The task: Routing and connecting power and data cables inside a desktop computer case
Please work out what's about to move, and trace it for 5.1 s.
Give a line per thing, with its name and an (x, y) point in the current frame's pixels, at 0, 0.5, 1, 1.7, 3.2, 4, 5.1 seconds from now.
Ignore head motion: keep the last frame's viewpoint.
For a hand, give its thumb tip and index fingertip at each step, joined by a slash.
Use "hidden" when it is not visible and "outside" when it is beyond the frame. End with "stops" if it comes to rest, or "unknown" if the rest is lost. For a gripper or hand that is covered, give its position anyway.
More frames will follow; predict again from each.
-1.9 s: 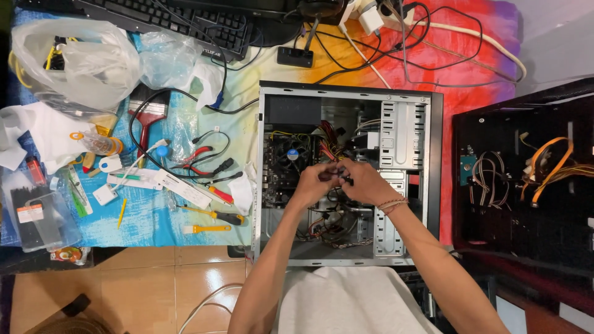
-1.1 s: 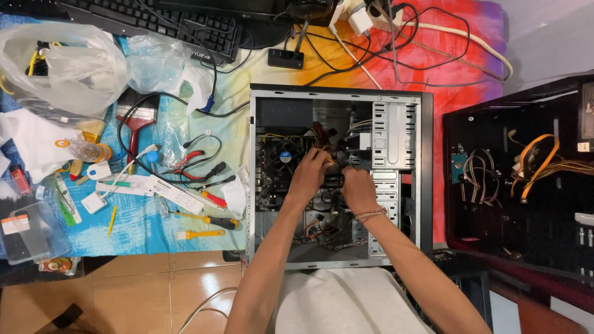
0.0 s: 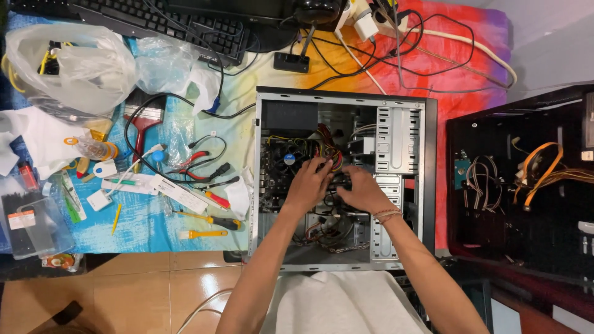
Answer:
multicoloured power cable bundle: (329, 151) (330, 151) (333, 145) (337, 145) (340, 140) (336, 148) (332, 140)
black SATA data cable: (334, 190) (333, 191) (333, 191) (330, 186) (340, 180) (336, 180) (334, 181)
left hand: (332, 172)/(330, 158) (329, 172)/(330, 160) (330, 161)/(331, 151) (329, 159)/(322, 139) (340, 140)/(340, 133) (345, 160)/(333, 138) (346, 143)/(341, 142)
right hand: (335, 188)/(343, 171) (337, 166)/(343, 162) (343, 156)/(350, 148) (343, 166)/(346, 158) (363, 163)/(357, 156) (348, 175)/(344, 168) (345, 178)/(343, 171)

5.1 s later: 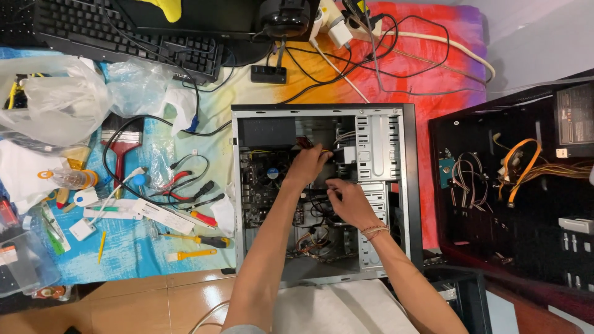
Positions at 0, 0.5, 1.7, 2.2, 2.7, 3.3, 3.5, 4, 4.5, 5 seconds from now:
multicoloured power cable bundle: (314, 151) (315, 155) (315, 154) (319, 157) (315, 157) (314, 160) (311, 161) (314, 164) (314, 164) (318, 160)
left hand: (327, 154)/(323, 152) (332, 167)/(323, 141) (325, 149)/(317, 147) (320, 150)/(318, 142) (313, 166)/(318, 154) (305, 172)/(310, 150) (304, 171)/(305, 172) (304, 201)/(305, 196) (314, 200)/(321, 198) (318, 175)/(321, 153)
right hand: (329, 190)/(326, 182) (329, 191)/(329, 183) (330, 193)/(326, 187) (328, 192)/(325, 186) (328, 193)/(325, 186) (335, 185)/(332, 182) (346, 182)/(343, 183) (341, 192)/(340, 190) stops

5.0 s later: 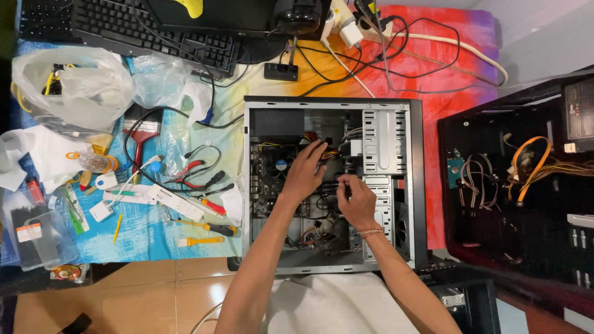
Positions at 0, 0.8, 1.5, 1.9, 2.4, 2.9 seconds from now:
left hand: (323, 165)/(326, 144) (327, 165)/(327, 140) (337, 150)/(332, 141) (335, 153)/(332, 146) (338, 159)/(332, 138) (304, 192)/(317, 181)

